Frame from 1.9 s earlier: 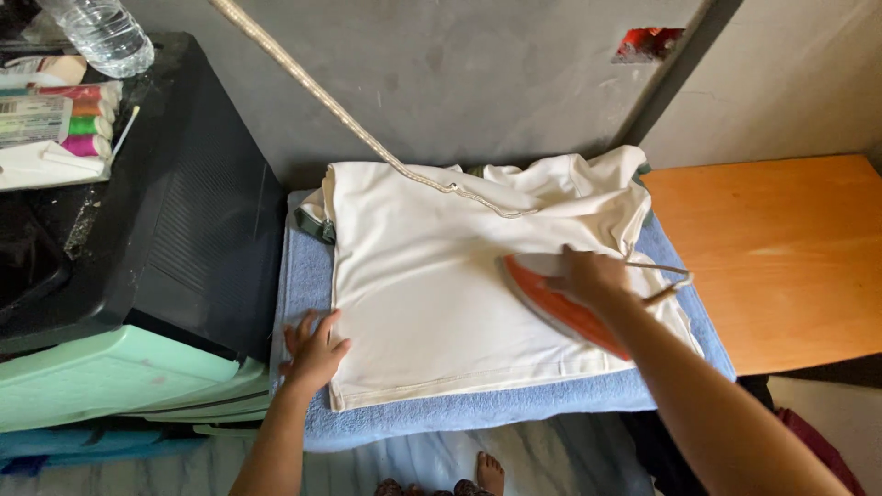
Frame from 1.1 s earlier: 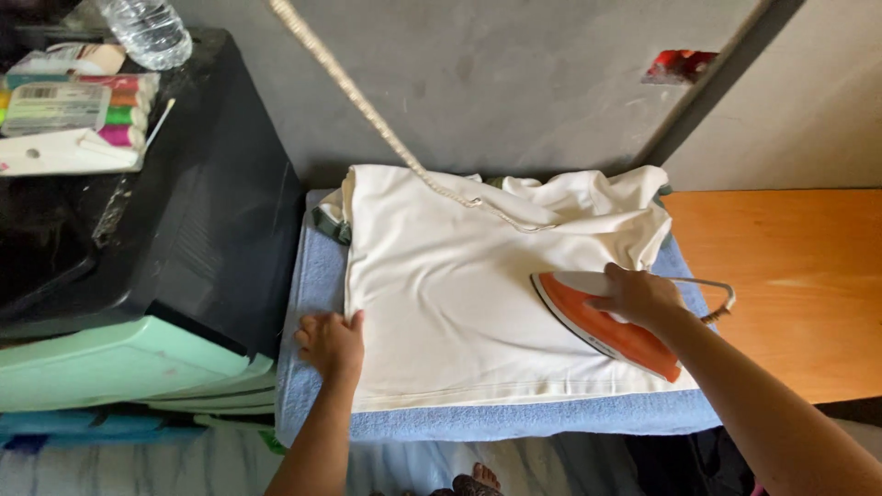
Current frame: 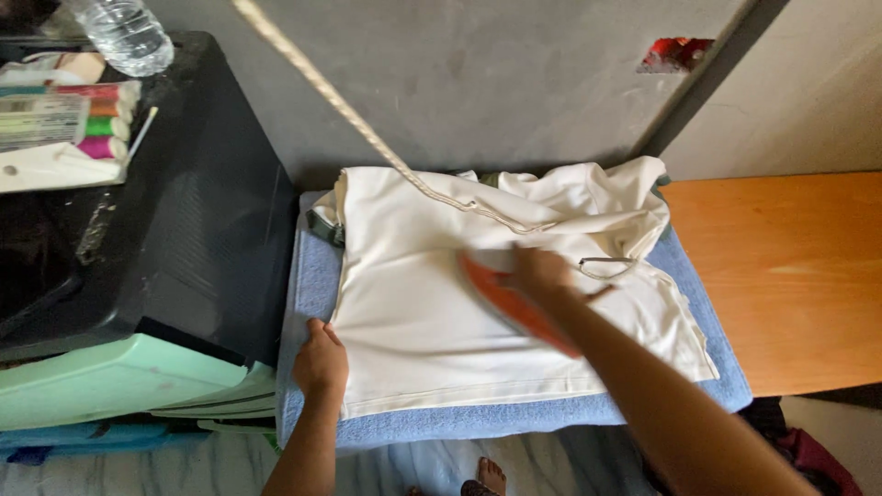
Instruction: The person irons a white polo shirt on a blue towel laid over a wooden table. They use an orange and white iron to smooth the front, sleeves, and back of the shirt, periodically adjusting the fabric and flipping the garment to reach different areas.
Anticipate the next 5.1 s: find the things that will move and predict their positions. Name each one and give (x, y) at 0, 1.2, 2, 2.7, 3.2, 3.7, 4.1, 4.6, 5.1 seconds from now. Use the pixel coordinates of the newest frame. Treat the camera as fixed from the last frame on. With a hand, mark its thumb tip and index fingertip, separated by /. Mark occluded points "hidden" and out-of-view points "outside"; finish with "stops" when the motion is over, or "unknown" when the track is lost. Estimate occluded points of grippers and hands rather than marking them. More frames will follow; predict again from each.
orange and white iron: (524, 296) (552, 359) (593, 366) (665, 348) (712, 362) (710, 355) (690, 341) (701, 348) (673, 319)
white polo shirt: (489, 289) (484, 291) (472, 278) (472, 278) (463, 270) (479, 265) (471, 259) (468, 248) (477, 241)
left hand: (328, 327)/(323, 330) (338, 349)/(325, 358) (470, 363)/(458, 333) (454, 330)/(454, 316) (618, 256)/(591, 259) (635, 232)/(626, 237) (626, 198)/(621, 198) (604, 217)/(591, 211) (623, 212)/(635, 206)
right hand: (493, 281)/(517, 256) (554, 371)/(540, 324) (583, 374)/(583, 336) (646, 350)/(665, 321) (691, 349)/(714, 336) (691, 332)/(723, 331) (666, 323)/(695, 320) (676, 330)/(706, 331) (655, 286)/(688, 289)

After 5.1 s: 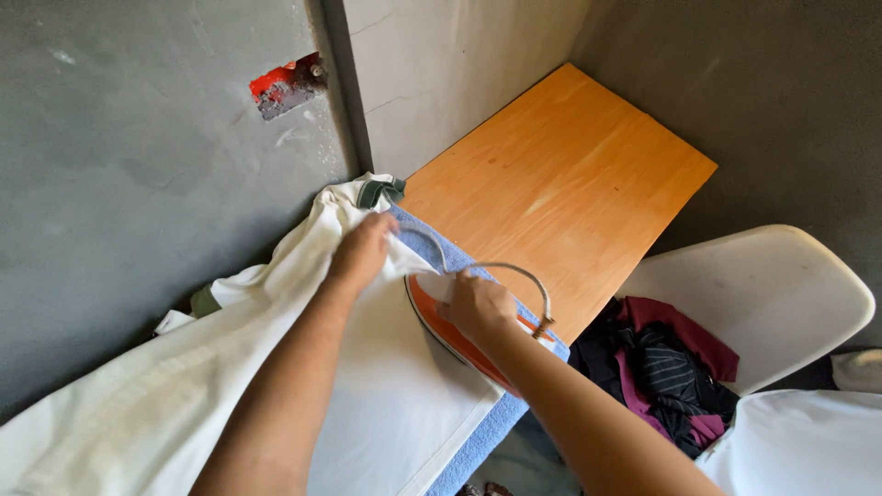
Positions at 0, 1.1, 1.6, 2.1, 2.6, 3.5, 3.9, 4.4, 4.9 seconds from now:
orange and white iron: (469, 328) (458, 320) (454, 365) (460, 370) (581, 333) (562, 348) (572, 334) (605, 347) (579, 338)
white polo shirt: (241, 372) (250, 356) (267, 342) (273, 332) (296, 333) (260, 382) (251, 393) (274, 383) (261, 398)
left hand: (380, 241)/(388, 227) (389, 244)/(391, 241) (413, 262)/(408, 258) (449, 291)/(452, 275) (472, 322)/(467, 320) (460, 395)/(453, 391) (478, 406)/(459, 402) (487, 311)/(494, 305) (382, 371)/(385, 360)
right hand: (437, 309)/(468, 288) (434, 306)/(458, 290) (431, 339)/(462, 334) (439, 345)/(471, 339) (550, 314)/(574, 295) (531, 326)/(554, 310) (541, 313)/(566, 294) (579, 325)/(598, 305) (553, 316)/(571, 295)

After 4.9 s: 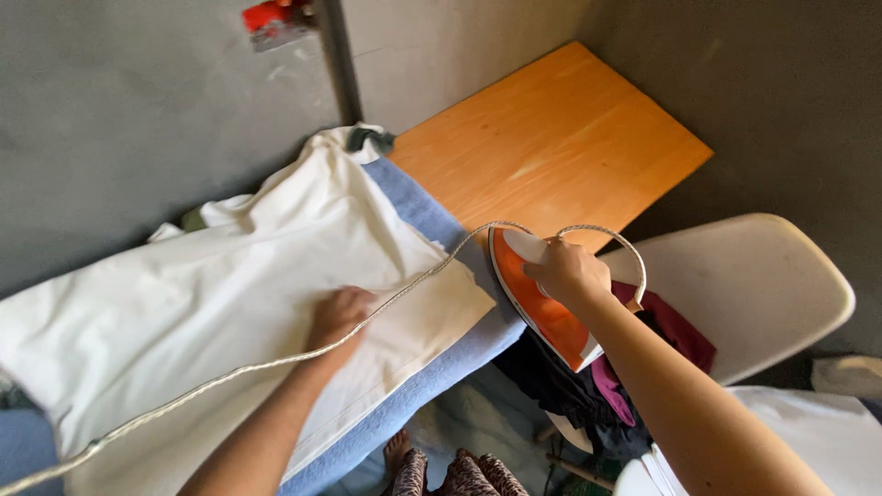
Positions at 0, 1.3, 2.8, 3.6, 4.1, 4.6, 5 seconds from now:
orange and white iron: (551, 293) (521, 298) (552, 284) (553, 273) (553, 221) (507, 310) (474, 328)
white polo shirt: (248, 317) (248, 321) (259, 305) (268, 297) (248, 287) stops
left hand: (363, 310)/(368, 300) (379, 377)/(384, 374) (351, 211)/(352, 215) (430, 234)/(434, 230) (445, 341)/(461, 288) (431, 170)/(447, 169) (402, 216)/(413, 194)
right hand: (528, 269)/(549, 254) (492, 271)/(521, 260) (532, 254)/(566, 254) (536, 243)/(571, 244) (540, 192)/(577, 193) (492, 290)/(523, 273) (452, 298)/(485, 292)

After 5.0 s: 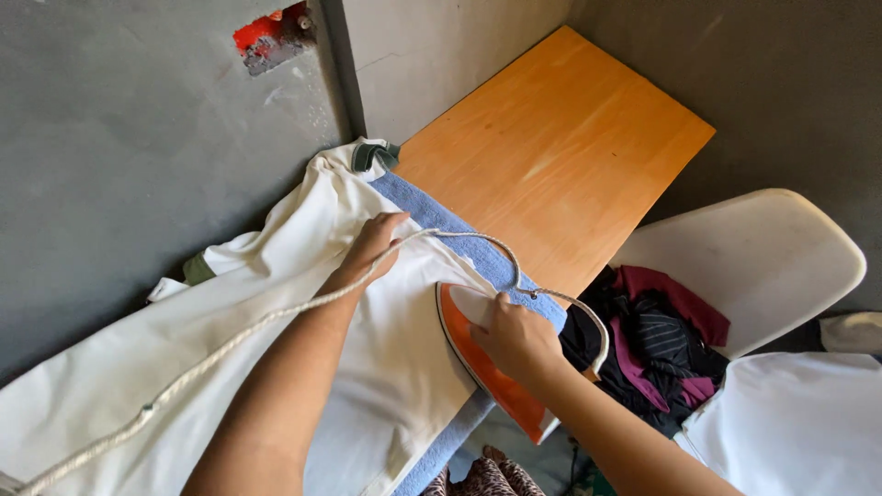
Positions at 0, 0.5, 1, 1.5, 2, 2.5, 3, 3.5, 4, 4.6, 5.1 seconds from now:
orange and white iron: (499, 355) (461, 334) (449, 312) (446, 312) (449, 314) (424, 306) (396, 282) (405, 291) (423, 301) (420, 303) (407, 309)
white polo shirt: (248, 351) (248, 351) (248, 351) (208, 356) (267, 355) (277, 373) (277, 373) (277, 373) (277, 373) (270, 385) (244, 410)
left hand: (399, 237)/(407, 212) (388, 214)/(391, 210) (395, 206)/(396, 208) (297, 262)/(257, 243) (241, 229)/(242, 232) (253, 236)/(228, 213) (265, 338)/(248, 343) (217, 408)/(202, 397) outside outside (346, 399)/(351, 378)
right hand: (471, 327)/(503, 313) (440, 301)/(468, 290) (426, 282)/(458, 272) (418, 283)/(451, 273) (420, 293)/(448, 273) (398, 287)/(418, 266) (367, 268)/(388, 249) (371, 275)/(395, 249) (387, 282)/(411, 260) (384, 282)/(409, 260) (372, 294)/(400, 268)

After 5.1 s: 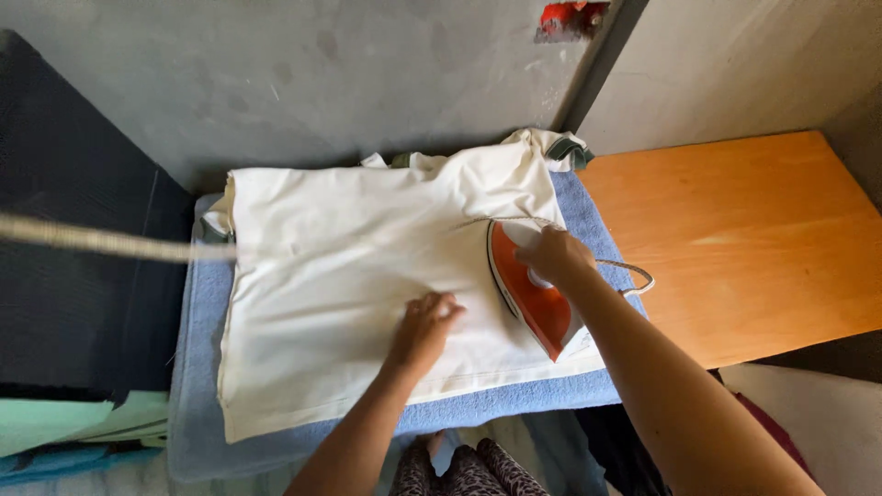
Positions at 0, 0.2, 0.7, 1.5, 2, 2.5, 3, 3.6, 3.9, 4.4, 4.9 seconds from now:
orange and white iron: (536, 284) (538, 315) (530, 318) (524, 331) (443, 315) (484, 323) (355, 354) (551, 338) (427, 366) (347, 387) (472, 347)
white polo shirt: (400, 282) (400, 282) (399, 279) (391, 282) (408, 268) (382, 296) (382, 296) (382, 296) (382, 296) (391, 288) (398, 282)
left hand: (449, 326)/(461, 313) (438, 334)/(439, 306) (423, 384)/(425, 370) (348, 341)/(329, 311) (245, 362)/(223, 372) (273, 359)/(271, 334) (241, 365)/(232, 333) (240, 365)/(230, 334) (236, 375)/(221, 357) (250, 382)/(231, 381) (252, 382)/(238, 384)
right hand: (517, 255)/(546, 249) (515, 285)/(542, 273) (510, 295)/(532, 278) (498, 317)/(520, 297) (418, 302)/(437, 280) (455, 312)/(481, 289) (349, 358)/(344, 325) (553, 341)/(543, 323) (425, 373)/(417, 351) (345, 384)/(335, 367) (462, 340)/(469, 326)

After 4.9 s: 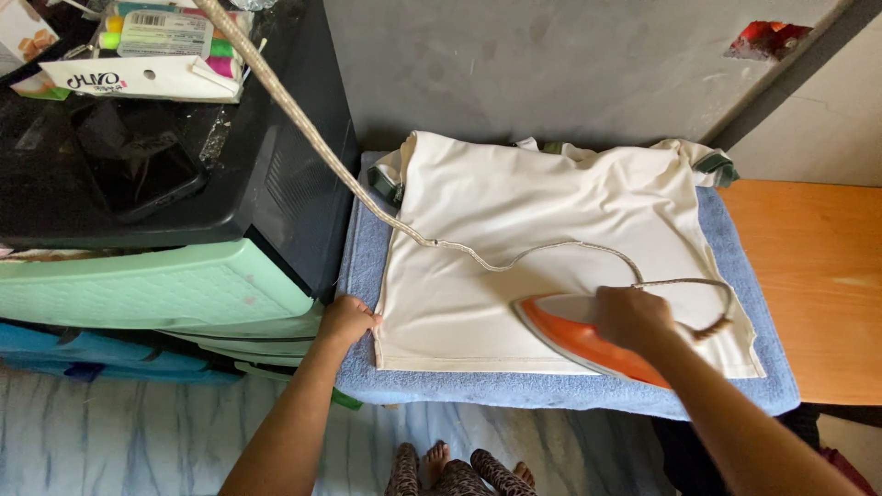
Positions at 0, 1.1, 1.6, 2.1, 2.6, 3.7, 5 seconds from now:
orange and white iron: (599, 335) (603, 297) (465, 273) (598, 284) (795, 292) (841, 256) (841, 256)
white polo shirt: (551, 255) (539, 263) (551, 268) (523, 280) (558, 272) (629, 274) (626, 301)
left hand: (381, 322)/(368, 321) (391, 270)/(385, 269) (382, 282)/(373, 274) (357, 282)/(347, 275) (376, 303)/(349, 312) (462, 272)/(464, 267) (555, 317)/(560, 277)
right hand: (599, 323)/(605, 312) (598, 298)/(605, 280) (454, 261)/(460, 256) (596, 265)/(600, 261) (785, 289)/(800, 267) (762, 295)/(798, 311) (806, 236)/(760, 201)

